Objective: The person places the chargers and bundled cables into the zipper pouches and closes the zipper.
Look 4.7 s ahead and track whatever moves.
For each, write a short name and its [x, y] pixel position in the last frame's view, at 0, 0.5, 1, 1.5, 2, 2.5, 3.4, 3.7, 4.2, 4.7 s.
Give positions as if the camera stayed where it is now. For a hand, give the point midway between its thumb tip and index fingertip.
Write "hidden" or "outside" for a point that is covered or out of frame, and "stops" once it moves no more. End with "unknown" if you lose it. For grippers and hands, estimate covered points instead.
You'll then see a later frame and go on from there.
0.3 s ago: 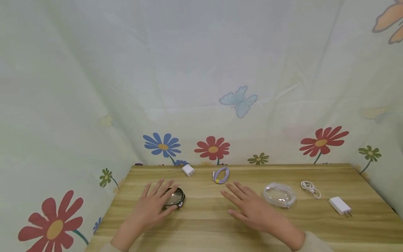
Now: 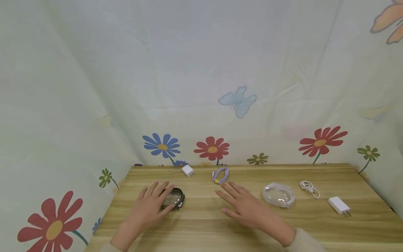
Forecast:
black zipper pouch with clear window: [172, 198] [172, 198] [173, 199] [173, 195] [175, 194] [177, 192] [180, 191] stops
left hand: [172, 193] [174, 196] [175, 197] [171, 196] [178, 188] [180, 191] [178, 186] stops
right hand: [215, 197] [209, 196] [207, 195] unknown

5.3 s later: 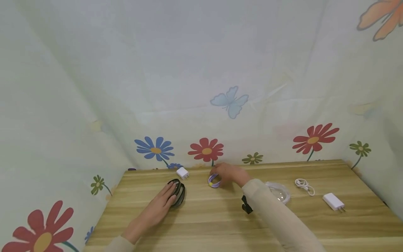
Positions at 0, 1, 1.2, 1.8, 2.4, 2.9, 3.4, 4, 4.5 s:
coiled purple cable with yellow tie: [215, 181] [208, 185] [206, 185] [200, 186] [189, 187] [187, 190] [184, 193] [183, 194] [179, 199]
right hand: [212, 180] [205, 183] [203, 184] [196, 186] [186, 186] [185, 188] [183, 191] [182, 193] [176, 196]

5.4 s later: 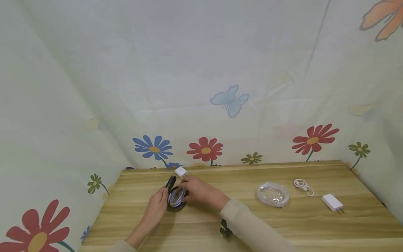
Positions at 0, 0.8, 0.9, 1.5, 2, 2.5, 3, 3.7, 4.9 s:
right hand: [177, 193] [176, 191] [178, 193] [182, 194] [184, 198] [183, 194] [181, 193] [181, 192] [177, 175]

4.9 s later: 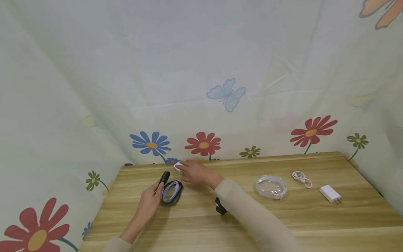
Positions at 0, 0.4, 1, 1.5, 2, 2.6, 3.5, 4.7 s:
small white charger: [178, 167] [178, 168] [178, 168] [183, 172] [187, 173] [185, 174] [180, 180] [174, 187]
right hand: [176, 171] [174, 169] [173, 170] [178, 172] [182, 172] [181, 174] [178, 180] [171, 187]

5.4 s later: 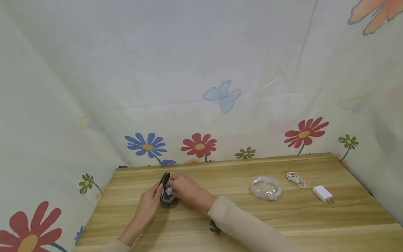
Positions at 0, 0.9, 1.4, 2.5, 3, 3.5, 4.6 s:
black zipper pouch with clear window: [169, 193] [169, 192] [172, 191] [173, 192] [183, 190] [186, 188] [187, 186]
coiled purple cable with yellow tie: [168, 197] [168, 197] [168, 197] [172, 196] [183, 193] hidden hidden
small white charger: [169, 190] [169, 192] [171, 190] [173, 191] [182, 189] [186, 187] [189, 185]
left hand: [161, 180] [162, 181] [167, 184] [164, 189] [177, 188] [182, 188] [186, 187]
right hand: [168, 187] [172, 191] [185, 184] [194, 184] [195, 185] [196, 186] [193, 192]

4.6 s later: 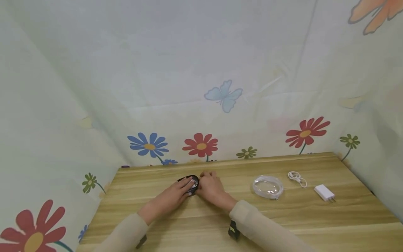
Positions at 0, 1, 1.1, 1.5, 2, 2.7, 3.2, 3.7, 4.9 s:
left hand: [188, 187] [190, 191] [191, 195] [192, 189] [193, 184] [194, 187] [197, 192] [194, 194] [195, 185]
right hand: [195, 191] [203, 180] [203, 179] [203, 181] [202, 183] [201, 185] [201, 180] [202, 180] [202, 184]

